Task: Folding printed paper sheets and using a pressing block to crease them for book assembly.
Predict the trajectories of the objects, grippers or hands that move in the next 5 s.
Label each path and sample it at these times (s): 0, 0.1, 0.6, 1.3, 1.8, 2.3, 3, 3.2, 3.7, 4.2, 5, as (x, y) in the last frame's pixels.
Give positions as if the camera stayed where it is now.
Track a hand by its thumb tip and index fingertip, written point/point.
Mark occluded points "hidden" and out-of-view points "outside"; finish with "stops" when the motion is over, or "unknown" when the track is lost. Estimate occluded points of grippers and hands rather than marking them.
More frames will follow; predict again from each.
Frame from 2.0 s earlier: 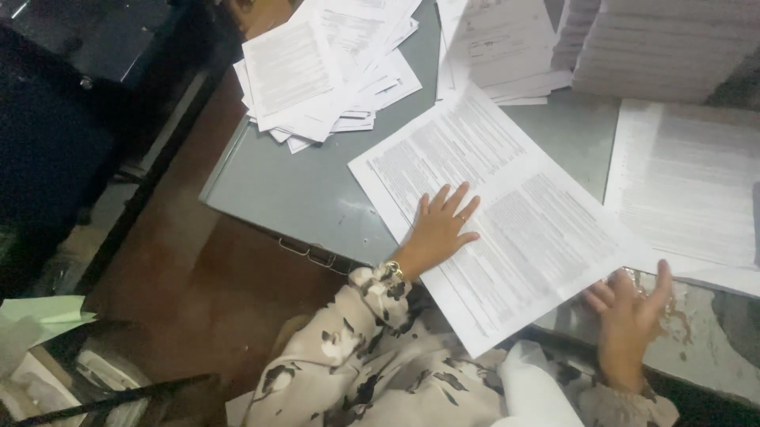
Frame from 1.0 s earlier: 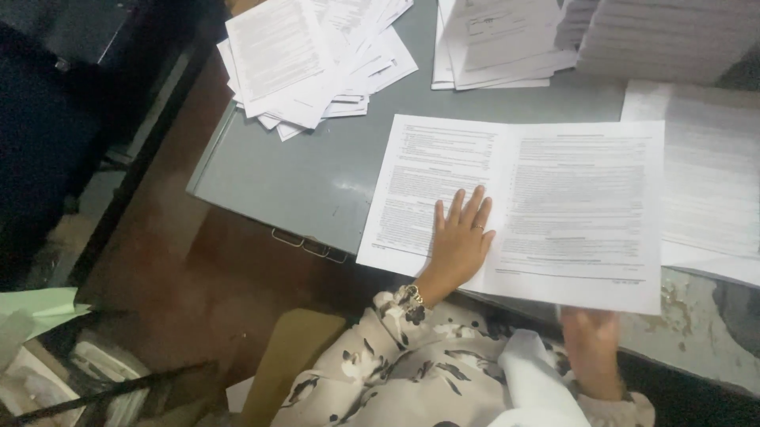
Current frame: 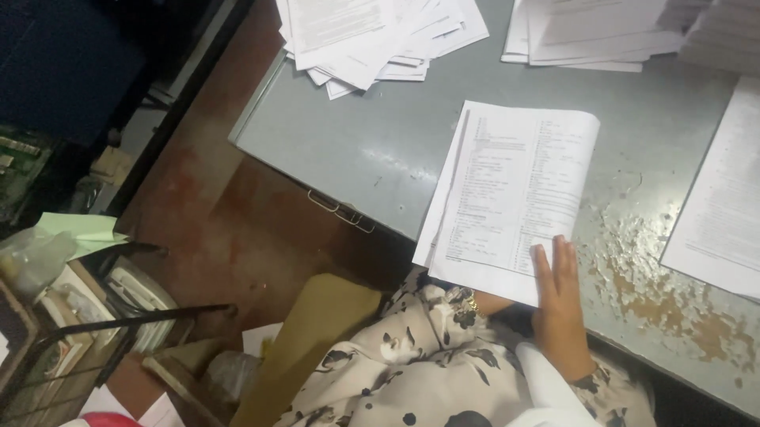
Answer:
folded printed paper sheet: (511, 199) (510, 201) (507, 203) (513, 237) (505, 237) (502, 241) (503, 253) (502, 252) (505, 256) (503, 257) (513, 268)
left hand: (518, 239)/(505, 191) (514, 228)/(500, 181) (491, 194)/(475, 145) (478, 223)/(474, 189) (467, 216)/(467, 187) (440, 217)/(460, 202) (462, 146)/(459, 154) (457, 153)/(457, 154) (457, 157)/(461, 154) (459, 161)/(461, 154) (499, 168)/(512, 150)
right hand: (559, 301)/(536, 250) (558, 302)/(536, 250) (563, 313)/(531, 246) (517, 153)/(512, 133) (494, 141)/(491, 132) (494, 144)/(491, 140) (490, 150)/(487, 148) (489, 150)/(486, 147) (488, 156)/(486, 151) (487, 156)/(487, 152) (516, 169)/(525, 166)

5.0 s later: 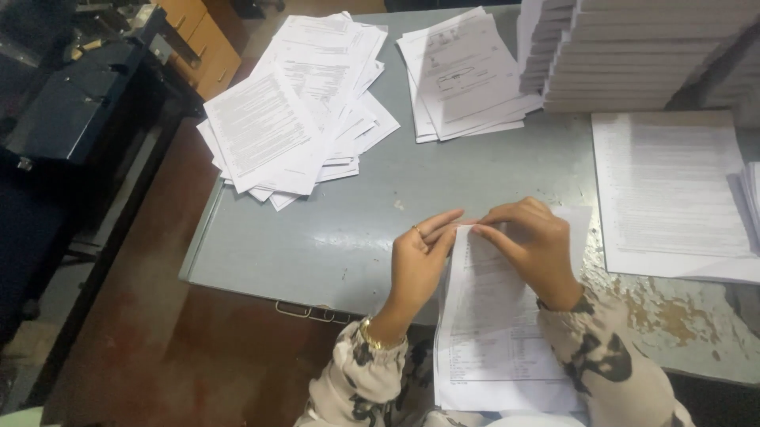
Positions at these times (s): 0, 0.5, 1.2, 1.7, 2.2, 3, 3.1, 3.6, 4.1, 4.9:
folded printed paper sheet: (505, 314) (511, 331) (508, 331) (553, 316) (495, 225) (496, 243) stops
left hand: (459, 229)/(464, 211) (464, 258)/(464, 229) (474, 258)/(474, 242) (455, 275)/(454, 254) (399, 270)/(390, 267) (413, 287)/(404, 285) (413, 286)/(403, 284) (412, 287)/(401, 287) (417, 287)/(402, 292) (470, 240)/(467, 225)
right hand: (473, 226)/(480, 222) (482, 246)/(486, 244) (479, 251)/(487, 246) (476, 264)/(478, 259) (461, 254)/(445, 227) (496, 263)/(504, 232) (491, 266)/(493, 234) (513, 253)/(520, 220) (497, 260)/(505, 223) (490, 264)/(482, 231)

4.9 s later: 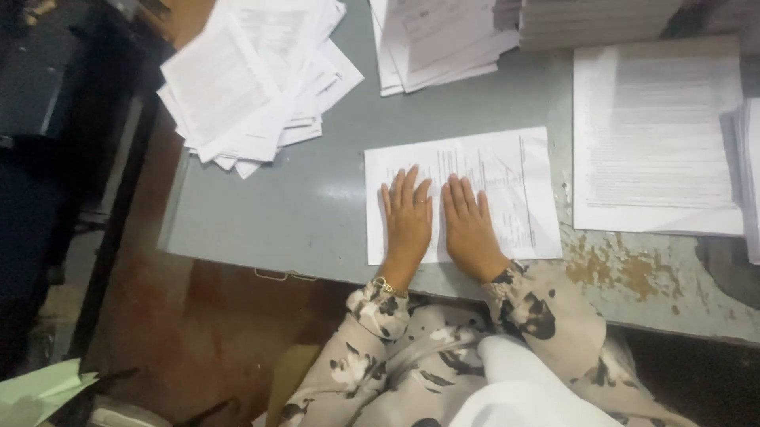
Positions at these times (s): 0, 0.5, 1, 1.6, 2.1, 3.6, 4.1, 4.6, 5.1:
wooden pressing block: hidden outside (501, 180) (541, 142) (547, 149) (475, 137) (437, 130) (370, 131) (518, 133)
left hand: (430, 201)/(427, 185) (446, 205)/(434, 173) (445, 205)/(434, 176) (447, 200)/(430, 170) (448, 203)/(431, 172) (447, 206)/(421, 182) (444, 203)/(419, 177) (443, 199)/(421, 172) (445, 203)/(421, 180)
right hand: (453, 225)/(445, 191) (680, 187)/(727, 169) (500, 177)/(489, 168) (526, 139)/(512, 120) (540, 148)/(526, 125) (452, 144)/(461, 133) (429, 147)/(419, 135) (358, 144)/(355, 139) (511, 135)/(511, 133)

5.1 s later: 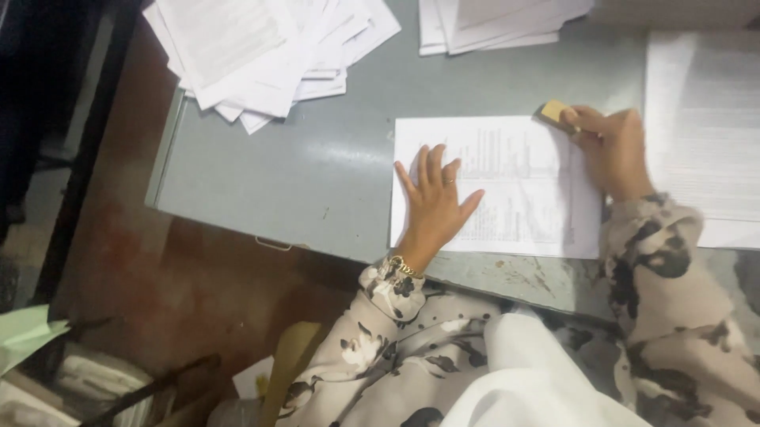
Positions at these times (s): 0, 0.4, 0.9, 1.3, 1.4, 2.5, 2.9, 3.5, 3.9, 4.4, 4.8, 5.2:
folded printed paper sheet: (496, 185) (497, 191) (502, 191) (500, 186) (500, 191) (479, 247) (460, 238) (482, 247) (570, 223) (727, 174) outside (740, 144)
wooden pressing block: (582, 126) (553, 155) (522, 224) (618, 181) (621, 184) (750, 172) stops
left hand: (481, 193)/(456, 164) (482, 196)/(459, 165) (458, 201)/(457, 171) (434, 198)/(441, 174) (425, 201)/(434, 176) (375, 294)/(400, 291) (339, 235)/(332, 237) (379, 227)/(378, 214) (463, 206)/(461, 189) (586, 203)/(620, 164) (614, 201)/(634, 175) (640, 250)/(672, 206)
right hand: (567, 125)/(566, 122) (520, 144)/(534, 143) (495, 214)/(487, 196) (580, 180)/(584, 152) (584, 179)/(591, 154) (602, 253)/(628, 206) (568, 279)/(563, 234) (574, 291)/(572, 254) (663, 290)/(654, 274) (715, 264)/(718, 248) (759, 231)/(749, 232) (742, 230)/(734, 229)

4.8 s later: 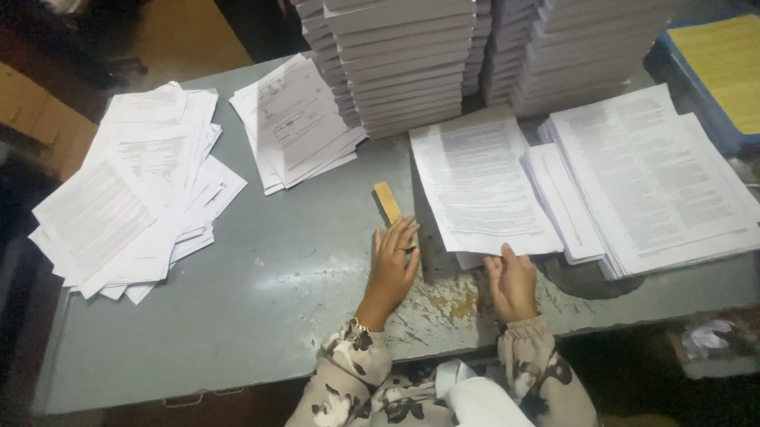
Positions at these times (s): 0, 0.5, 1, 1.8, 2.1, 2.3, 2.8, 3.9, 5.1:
folded printed paper sheet: (484, 186) (469, 185) (472, 187) (478, 188) (458, 203) stops
folded printed paper sheet: (97, 223) (97, 223) (97, 223) (97, 223) (97, 223) (88, 222) (99, 219) (303, 275) (245, 300)
left hand: (418, 249)/(421, 226) (451, 277)/(447, 239) (433, 258)/(448, 251) (441, 277)/(450, 261) (216, 269)/(213, 258) (144, 261)/(132, 254) (145, 252)/(132, 242) (270, 350)/(257, 352) (235, 372)/(218, 371)
right hand: (501, 236)/(513, 237) (502, 238)/(511, 237) (485, 265)/(496, 238) (488, 263)/(494, 258) (446, 301)/(463, 281) unknown

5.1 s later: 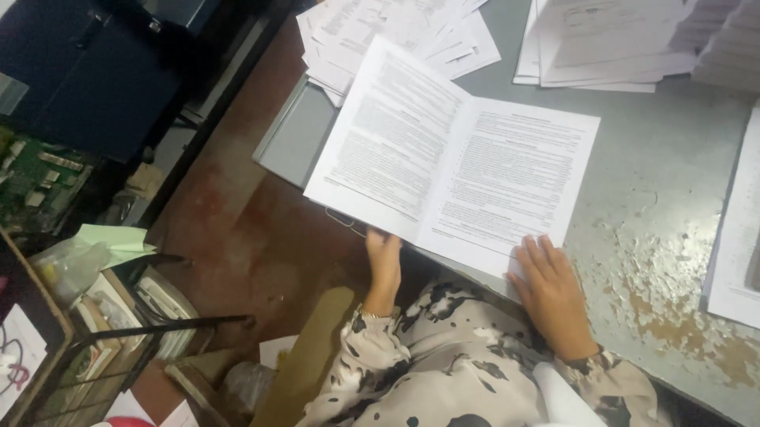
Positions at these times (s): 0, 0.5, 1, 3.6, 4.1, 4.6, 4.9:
folded printed paper sheet: (449, 168) (456, 182) (478, 215) (687, 260) (626, 233) (574, 218) (572, 219)
left hand: (400, 221)/(385, 210) (413, 232)/(401, 224) (419, 258)/(417, 259) (631, 277)/(642, 235) (589, 267)/(596, 230) (416, 280)/(421, 276) (451, 214)/(443, 188)
right hand: (508, 275)/(516, 250) (479, 302)/(496, 262) (445, 277)/(451, 255) outside (556, 320)/(540, 303) (514, 314)/(517, 288) (529, 318)/(517, 295)

